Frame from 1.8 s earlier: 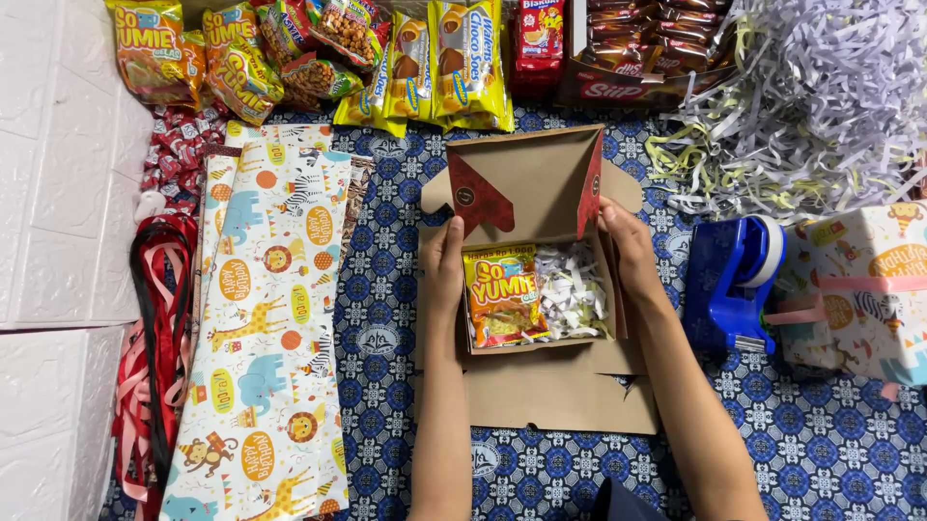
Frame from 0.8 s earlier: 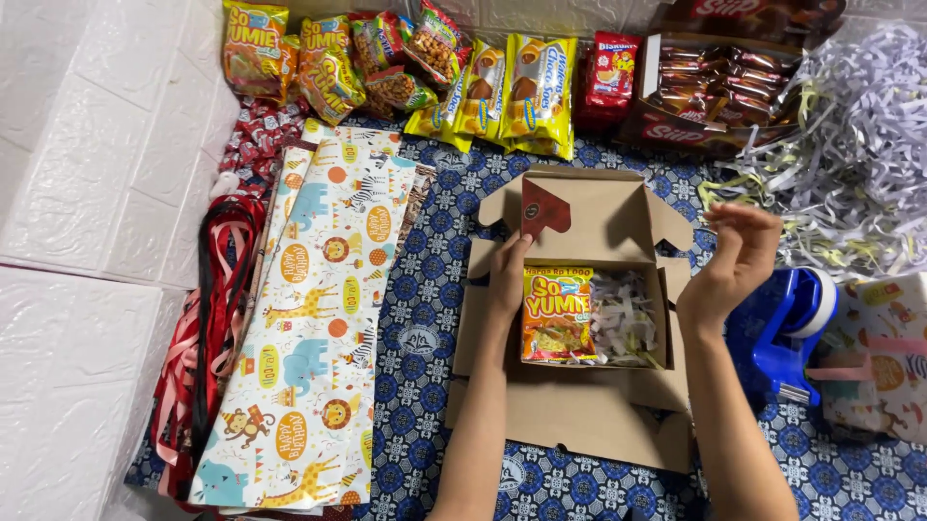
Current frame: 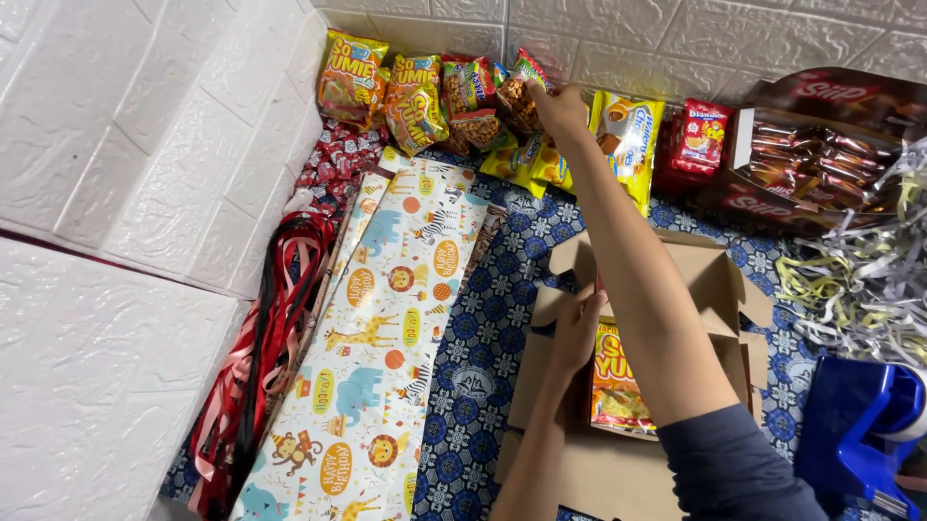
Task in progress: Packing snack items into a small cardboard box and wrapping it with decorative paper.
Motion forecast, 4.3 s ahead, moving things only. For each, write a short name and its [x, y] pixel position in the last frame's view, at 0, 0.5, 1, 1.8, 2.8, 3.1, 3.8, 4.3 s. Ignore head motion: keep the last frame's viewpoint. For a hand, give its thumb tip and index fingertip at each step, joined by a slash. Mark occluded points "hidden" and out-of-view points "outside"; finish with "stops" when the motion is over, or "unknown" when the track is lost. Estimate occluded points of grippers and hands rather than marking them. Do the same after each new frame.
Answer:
small cardboard box: [652, 347] [654, 349] [667, 363] [659, 367] stops
red and green Asyik peanut packet: [524, 93] [554, 68] [742, 282] [742, 358] [706, 384] [706, 387] [693, 382] [684, 380]
left hand: [604, 292]/[621, 303] [603, 294]/[609, 310] [619, 296]/[624, 283] [608, 293]/[610, 276] [610, 297]/[615, 287] [613, 294]/[620, 283] [608, 296]/[615, 288] [607, 297]/[618, 291]
right hand: [530, 79]/[547, 100] [543, 61]/[559, 62] [733, 285]/[723, 269] [721, 368]/[782, 327] [705, 387]/[725, 363] [727, 381]/[730, 381] [686, 400]/[705, 364] [684, 399]/[692, 357]

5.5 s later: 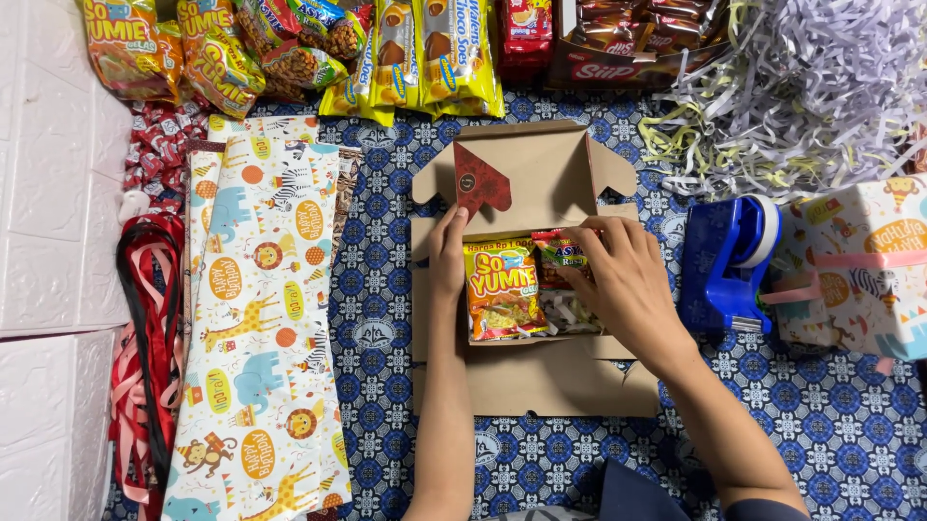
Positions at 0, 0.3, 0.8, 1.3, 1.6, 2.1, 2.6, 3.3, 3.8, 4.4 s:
left hand: [466, 203]/[479, 189] [466, 202]/[477, 187] [466, 202]/[479, 190] [466, 200]/[481, 188] [467, 199]/[479, 186] [469, 203]/[478, 188] [467, 206]/[480, 190] [466, 204]/[479, 191] [463, 207]/[464, 177] [468, 220]/[485, 190]
right hand: [566, 273]/[568, 235] [567, 274]/[565, 243] [569, 263]/[568, 244] [563, 271]/[561, 245] [562, 272]/[564, 244] [568, 291]/[568, 262] [565, 279]/[564, 243] [557, 273]/[566, 246] [563, 269]/[568, 237] [562, 265]/[565, 244]

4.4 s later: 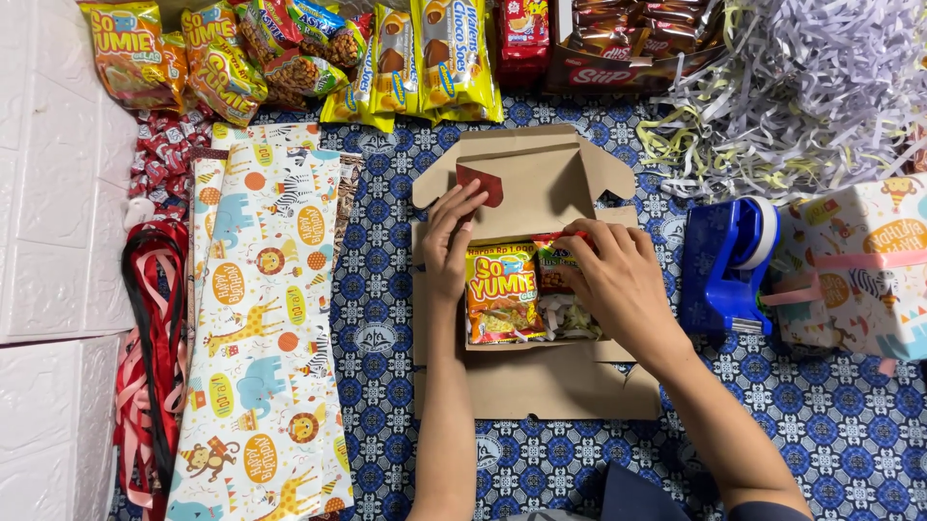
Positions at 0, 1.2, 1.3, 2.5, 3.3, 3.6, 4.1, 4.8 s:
left hand: [468, 224]/[485, 194] [467, 222]/[481, 193] [467, 222]/[481, 193] [694, 358]/[686, 368] [671, 402]/[663, 408] [534, 329]/[551, 328] [461, 268]/[454, 233] [466, 273]/[456, 234]
right hand: [562, 268]/[564, 247] [561, 277]/[559, 245] [561, 277]/[558, 245] [368, 477]/[403, 471] [449, 470]/[473, 444] [591, 302]/[578, 289] [568, 274]/[565, 248] [614, 64]/[607, 55]

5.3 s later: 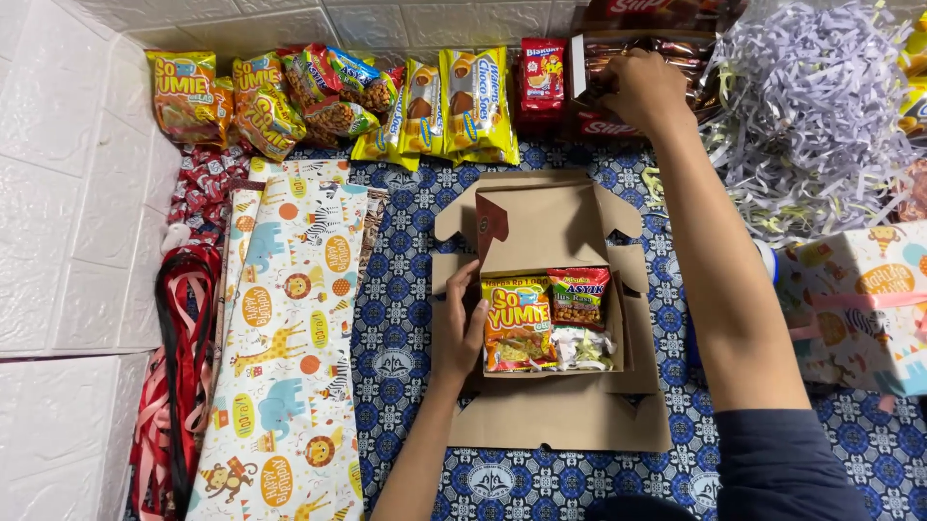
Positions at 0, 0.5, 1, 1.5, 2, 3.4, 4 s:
brown Siip snack packet: [605, 84] [592, 247] [578, 323] [572, 317] stops
right hand: [603, 99]/[609, 75] [606, 245]/[619, 208] [586, 320]/[595, 293] [586, 324]/[580, 281] [582, 332]/[578, 279] stops

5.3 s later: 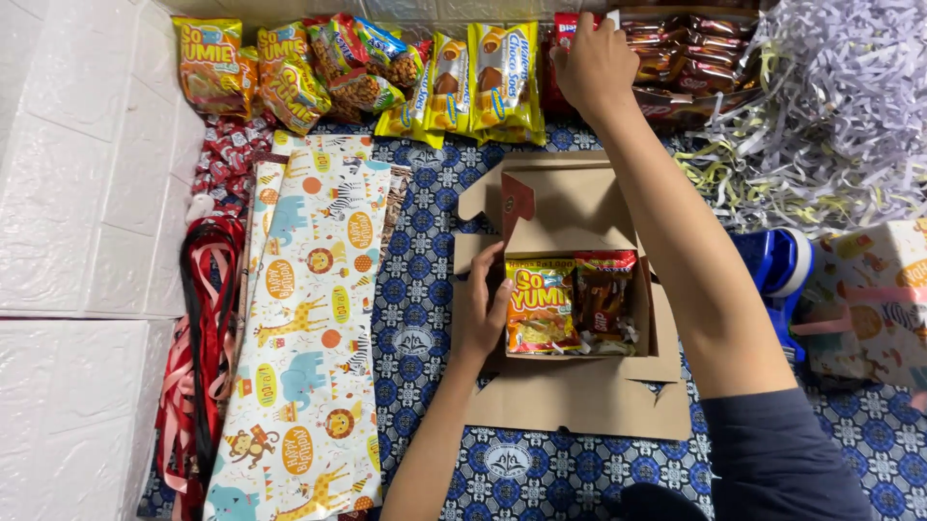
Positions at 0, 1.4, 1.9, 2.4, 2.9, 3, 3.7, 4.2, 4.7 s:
red Biskuat biscuit packet: [571, 36] [642, 307] [604, 325] [610, 324] [617, 308] [624, 307] [645, 322] [619, 329] [622, 325]
left hand: [508, 280]/[502, 247] [510, 284]/[500, 247] [509, 283]/[500, 246] [507, 284]/[499, 249] [657, 383]/[669, 342] [637, 372]/[652, 343] [449, 403]/[456, 394] [497, 273]/[485, 241] [500, 269]/[492, 238]
right hand: [554, 47]/[585, 26] [608, 316]/[652, 282] [586, 325]/[610, 301] [597, 323]/[611, 293] [594, 356]/[580, 337] [581, 364]/[561, 326] [590, 363]/[584, 346] [604, 322]/[602, 302] [596, 323]/[605, 265]

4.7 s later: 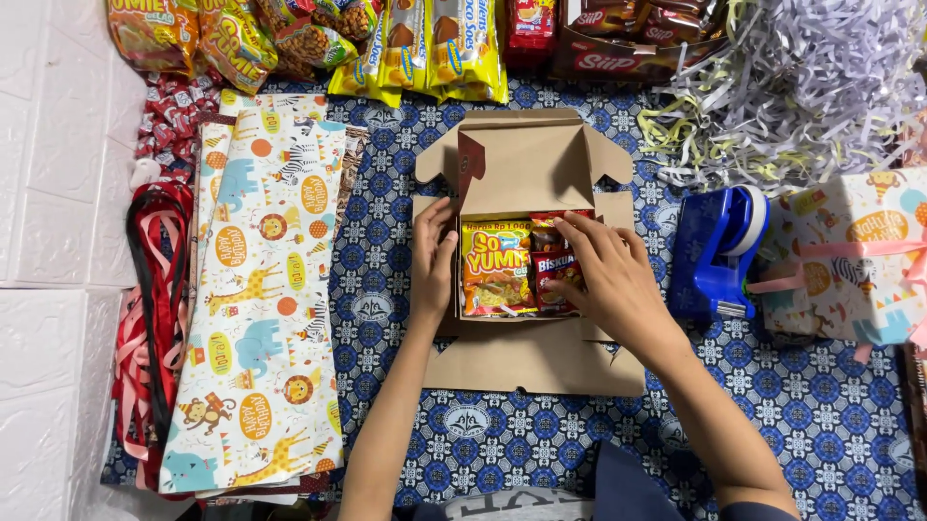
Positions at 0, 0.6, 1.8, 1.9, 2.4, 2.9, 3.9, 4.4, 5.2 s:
small cardboard box: [527, 239] [526, 243] [526, 242] [526, 243] [527, 242] [526, 242] [528, 212] [529, 220] [527, 223]
red Biskuat biscuit packet: [553, 278] [552, 272] [548, 275] [550, 274] [548, 275] [551, 257] stops
left hand: [455, 231]/[448, 200] [460, 238]/[460, 208] [460, 239]/[460, 210] [461, 239]/[461, 207] [459, 238]/[461, 208] [463, 237]/[464, 201] [485, 218]/[451, 163] [455, 228]/[446, 166] [456, 233]/[448, 175]
right hand: [551, 284]/[559, 224] [544, 292]/[550, 231] [557, 284]/[564, 235] [560, 282]/[563, 233] [555, 283]/[544, 249] [598, 228]/[618, 199] [581, 208]/[586, 157] [604, 218]/[590, 165] [601, 220]/[588, 168]

